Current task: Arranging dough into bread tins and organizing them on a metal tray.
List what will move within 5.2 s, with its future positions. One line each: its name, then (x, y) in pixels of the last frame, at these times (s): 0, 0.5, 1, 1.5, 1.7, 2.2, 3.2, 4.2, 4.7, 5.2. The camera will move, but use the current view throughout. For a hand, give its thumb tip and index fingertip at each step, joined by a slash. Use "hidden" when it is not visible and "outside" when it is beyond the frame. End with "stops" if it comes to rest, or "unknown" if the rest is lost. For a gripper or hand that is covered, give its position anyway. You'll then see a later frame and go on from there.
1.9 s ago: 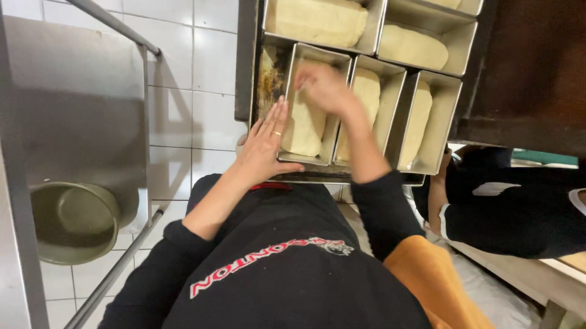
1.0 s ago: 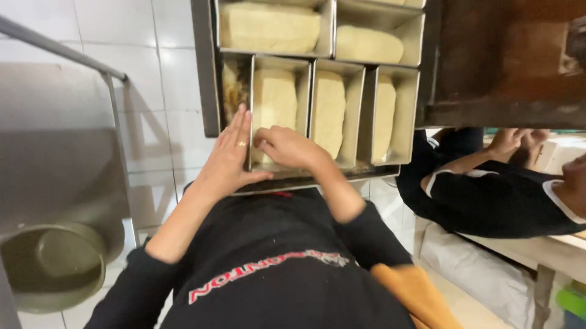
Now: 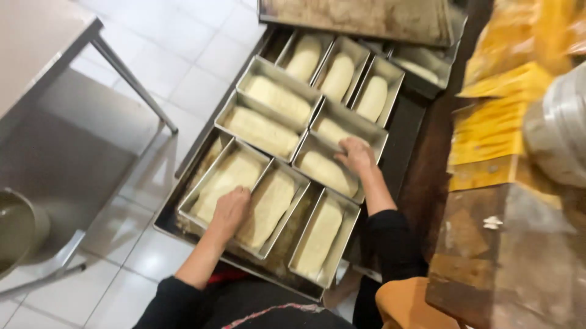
metal loaf tin with dough: (225, 186) (118, 143) (149, 10) (355, 126) (367, 147) (350, 145) (352, 157) stops
metal loaf tin with dough: (272, 208) (169, 176) (178, 75) (335, 170) (351, 181) (333, 178) stops
metal loaf tin with dough: (331, 170) (338, 170) (213, 206) (232, 196) stops
metal loaf tin with dough: (349, 133) (374, 127) (267, 217) (276, 213) (281, 215) stops
left hand: (244, 205)/(244, 199) (145, 161)/(129, 171) (155, 46)/(149, 36) (339, 148)/(337, 144) (359, 158)/(362, 160) (338, 154)/(339, 155) (250, 178)/(258, 152) (293, 190)/(302, 159) (293, 189)/(299, 158) (260, 208)/(261, 170)
right hand: (337, 156)/(342, 147) (359, 151)/(363, 155) (244, 214)/(247, 218) (261, 240)/(268, 231) (299, 276)/(305, 265) (312, 265)/(318, 255) (313, 155)/(309, 160) (316, 158)/(313, 167) (339, 129)/(334, 135) (306, 194)/(306, 187)

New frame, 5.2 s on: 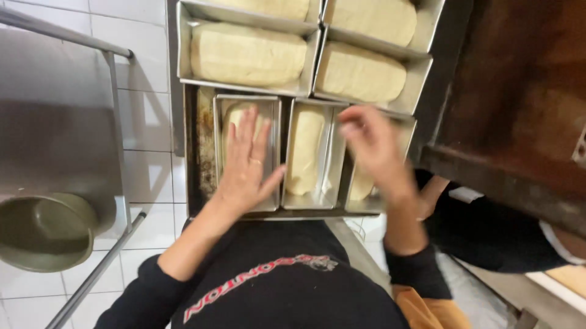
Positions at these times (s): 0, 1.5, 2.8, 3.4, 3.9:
left hand: (287, 162)/(270, 116) (299, 210)/(296, 161) (308, 209)/(289, 153) (304, 211)/(286, 155) (305, 209)/(283, 156)
right hand: (345, 127)/(340, 116) (301, 186)/(305, 143) (300, 186)/(300, 184) (294, 132)/(299, 133) (295, 113)/(294, 115)

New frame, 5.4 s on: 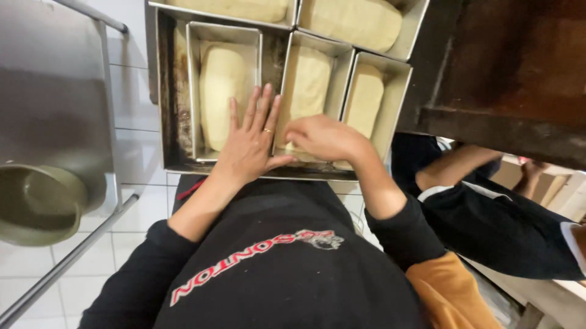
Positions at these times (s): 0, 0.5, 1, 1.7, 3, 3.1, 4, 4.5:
metal loaf tin with dough: (224, 91) (224, 91) (224, 91) (237, 93) (241, 89) stops
left hand: (296, 160)/(280, 96) (297, 164)/(283, 99) (302, 161)/(283, 98) (245, 164)/(201, 97) (241, 167)/(196, 89) (240, 164)/(195, 88) (239, 160)/(201, 87) (242, 156)/(196, 85)
right hand: (292, 136)/(287, 138) (290, 108)/(292, 113) (300, 66)/(301, 67) (292, 94)/(282, 77) (227, 135)/(228, 135) (228, 137)/(233, 135) (212, 68)/(227, 72) (213, 50)/(223, 57)

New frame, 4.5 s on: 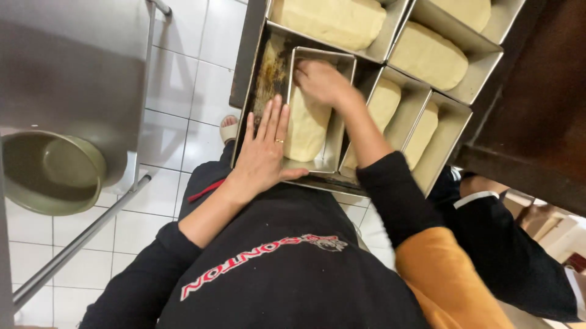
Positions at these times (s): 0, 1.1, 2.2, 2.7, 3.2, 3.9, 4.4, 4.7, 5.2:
metal loaf tin with dough: (317, 110) (317, 110) (310, 109) (324, 96) (331, 107) (371, 122) (366, 118) stops
metal loaf tin with dough: (383, 124) (383, 124) (383, 124) (390, 124) (355, 184) (321, 104) (306, 100) stops
left hand: (307, 173)/(283, 105) (302, 180)/(285, 107) (302, 176)/(283, 104) (370, 124)/(363, 108) (353, 173)/(346, 168) (362, 125)/(360, 125) (342, 182)/(344, 129) (348, 182)/(349, 120) (344, 188)/(348, 117)
right hand: (297, 72)/(299, 76) (287, 153)/(293, 153) (294, 80)/(294, 79) (462, 223)/(461, 209) (502, 228)/(498, 217) (392, 184)/(383, 183) (371, 95)/(362, 98) (357, 119)/(348, 123) (336, 154)/(335, 156)

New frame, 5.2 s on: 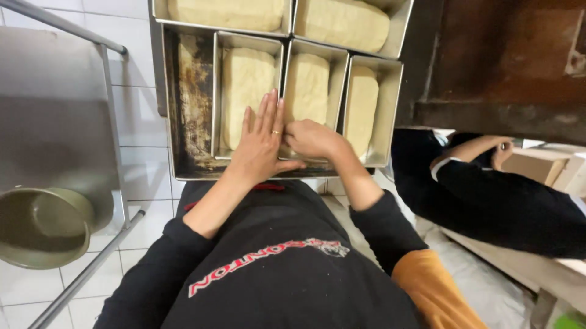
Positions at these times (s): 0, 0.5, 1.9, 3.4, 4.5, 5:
left hand: (302, 169)/(283, 99) (303, 162)/(282, 98) (305, 160)/(282, 97) (288, 144)/(279, 98) (247, 159)/(215, 91) (245, 162)/(211, 88)
right hand: (288, 140)/(291, 143) (291, 125)/(293, 127) (291, 103)/(290, 106) (303, 64)/(309, 73) (229, 100)/(236, 105) (236, 118)/(235, 119)

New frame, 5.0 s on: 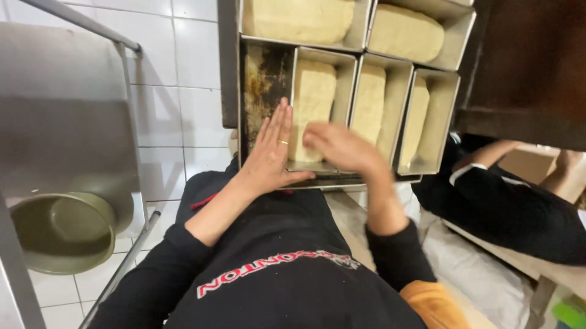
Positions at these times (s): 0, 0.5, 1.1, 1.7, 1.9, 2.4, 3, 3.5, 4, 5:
left hand: (313, 177)/(290, 107) (313, 176)/(290, 109) (318, 175)/(293, 108) (318, 177)/(290, 106) (317, 177)/(288, 106) (310, 169)/(285, 109) (312, 167)/(284, 111) (266, 176)/(246, 125) (250, 182)/(250, 147) (284, 212)/(269, 183)
right hand: (313, 136)/(303, 134) (299, 148)/(295, 144) (314, 96)/(306, 96) (303, 83)/(298, 89) (301, 119)/(301, 127) (300, 142)/(301, 150) (306, 61)/(310, 79) (300, 108)/(299, 112) (348, 171)/(338, 171) (305, 140)/(304, 145)

